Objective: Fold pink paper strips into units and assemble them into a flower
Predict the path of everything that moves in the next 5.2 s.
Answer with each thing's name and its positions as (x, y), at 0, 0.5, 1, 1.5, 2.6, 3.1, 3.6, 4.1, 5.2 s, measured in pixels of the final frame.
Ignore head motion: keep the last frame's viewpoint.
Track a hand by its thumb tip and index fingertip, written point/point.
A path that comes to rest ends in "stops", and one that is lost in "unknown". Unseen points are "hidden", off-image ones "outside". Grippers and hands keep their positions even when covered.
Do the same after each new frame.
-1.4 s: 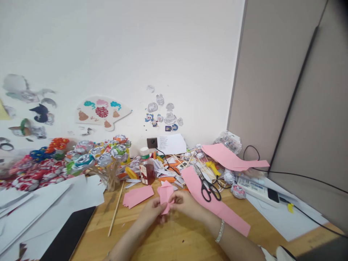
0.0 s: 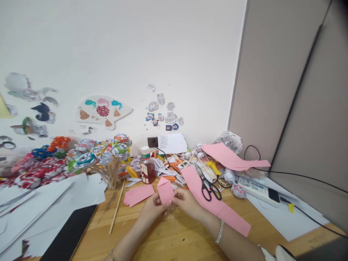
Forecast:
folded pink paper piece: (166, 193) (167, 200) (171, 215) (171, 212) (170, 210) (173, 213) (171, 215) (172, 217) (169, 215)
left hand: (173, 202)/(170, 196) (163, 192)/(158, 184) (173, 203)/(174, 208) (171, 199)/(170, 200) (167, 195)/(165, 201) (171, 199)/(169, 205) (168, 198)/(164, 207) (170, 199)/(167, 206) (167, 196)/(163, 204)
right hand: (171, 199)/(173, 201) (175, 197)/(175, 203) (173, 199)/(172, 201) (172, 197)/(172, 201) (174, 208)/(164, 193) (171, 197)/(171, 201) (170, 199)/(171, 203) (171, 201)/(170, 205) (171, 202)/(174, 208)

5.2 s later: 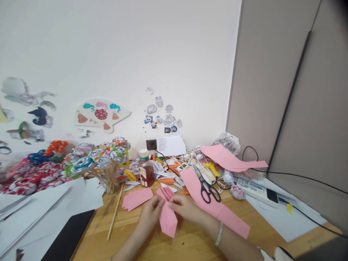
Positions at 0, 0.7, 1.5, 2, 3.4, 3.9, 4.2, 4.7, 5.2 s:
folded pink paper piece: (168, 219) (168, 200) (168, 198) (168, 198) (168, 203) (167, 200) (166, 203) (169, 207) (171, 208)
left hand: (166, 199)/(163, 208) (163, 195)/(160, 200) (163, 195)/(163, 194) (163, 195)/(163, 193) (163, 198)/(163, 198) (162, 196)/(160, 196) (163, 194)/(161, 199) (168, 201)/(166, 205) (169, 203)/(166, 206)
right hand: (170, 205)/(173, 211) (174, 196)/(172, 198) (175, 191)/(171, 193) (174, 194)/(171, 192) (174, 197)/(169, 194) (175, 194)/(171, 192) (174, 196)/(170, 196) (170, 203)/(169, 203) (171, 202)/(170, 203)

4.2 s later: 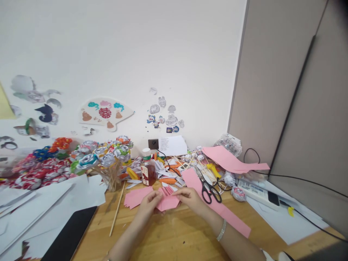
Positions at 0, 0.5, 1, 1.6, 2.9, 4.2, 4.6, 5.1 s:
folded pink paper piece: (168, 202) (171, 206) (172, 207) (172, 206) (171, 204) (169, 217) (172, 218) (168, 197)
left hand: (165, 193)/(163, 198) (170, 200)/(168, 204) (171, 202)/(168, 205) (170, 202)/(167, 208) (169, 201)/(162, 210) (174, 205)/(168, 210) (173, 203)/(169, 208) (167, 195)/(160, 195)
right hand: (176, 196)/(172, 195) (172, 202)/(170, 202) (172, 201)/(172, 202) (174, 201)/(174, 201) (176, 196)/(176, 198) (170, 203)/(173, 203) (171, 203)/(171, 205) (173, 198)/(172, 200)

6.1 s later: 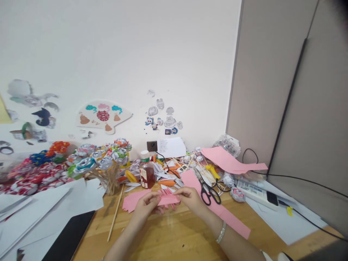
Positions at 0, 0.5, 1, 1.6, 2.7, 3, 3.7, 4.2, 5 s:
folded pink paper piece: (168, 199) (168, 203) (168, 204) (168, 202) (168, 203) (167, 203) (169, 208) stops
left hand: (163, 196)/(164, 196) (166, 199)/(165, 204) (168, 202)/(166, 204) (166, 201)/(167, 199) (167, 200)/(164, 204) (165, 199)/(163, 205) (169, 203)/(167, 208) (170, 208)/(171, 205) (171, 205)/(168, 213)
right hand: (176, 196)/(173, 195) (175, 198)/(170, 199) (172, 202)/(169, 200) (173, 199)/(170, 200) (171, 200)/(171, 204) (171, 200)/(170, 203) (170, 206)/(169, 208) stops

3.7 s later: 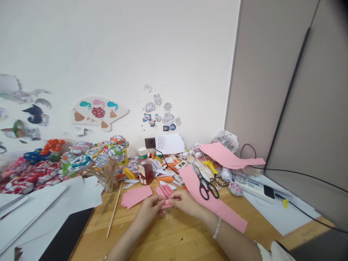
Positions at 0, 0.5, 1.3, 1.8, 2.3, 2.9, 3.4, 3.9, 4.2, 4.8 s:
left hand: (167, 199)/(166, 204) (168, 204)/(170, 201) (169, 201)/(167, 209) (167, 197)/(164, 202) (166, 200)/(165, 202) (166, 198)/(167, 200) (165, 200)/(162, 199) (161, 192)/(160, 189) (164, 194)/(163, 193) (162, 192)/(164, 195)
right hand: (168, 202)/(168, 204) (170, 201)/(170, 204) (168, 202)/(169, 206) (171, 197)/(172, 199) (170, 199)/(169, 198) (171, 198)/(169, 197) (168, 200)/(168, 196) (165, 203)/(169, 206) stops

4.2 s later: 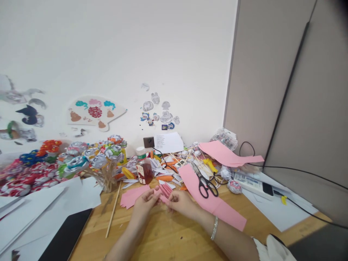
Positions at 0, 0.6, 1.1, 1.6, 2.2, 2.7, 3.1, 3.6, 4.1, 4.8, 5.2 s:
folded pink paper piece: (164, 199) (163, 200) (161, 200) (161, 203) (159, 201) (161, 200) (159, 197) (159, 202) (159, 201) (158, 196) (168, 193)
left hand: (163, 193)/(162, 193) (160, 191)/(163, 195) (158, 191)/(160, 196) (159, 192)/(160, 200) (156, 191)/(157, 194) (159, 191)/(156, 205) (161, 195)/(156, 213) (153, 188)/(151, 209) (154, 188)/(151, 206) (151, 186)/(150, 203) (141, 192)/(142, 194)
right hand: (164, 203)/(169, 206) (163, 204)/(169, 206) (162, 206)/(166, 207) (160, 209)/(166, 213) (161, 206)/(167, 218) (163, 203)/(168, 216) (163, 203)/(169, 217) (163, 205)/(168, 218) (163, 202)/(166, 213) (169, 198)/(169, 206) (176, 191)/(177, 194)

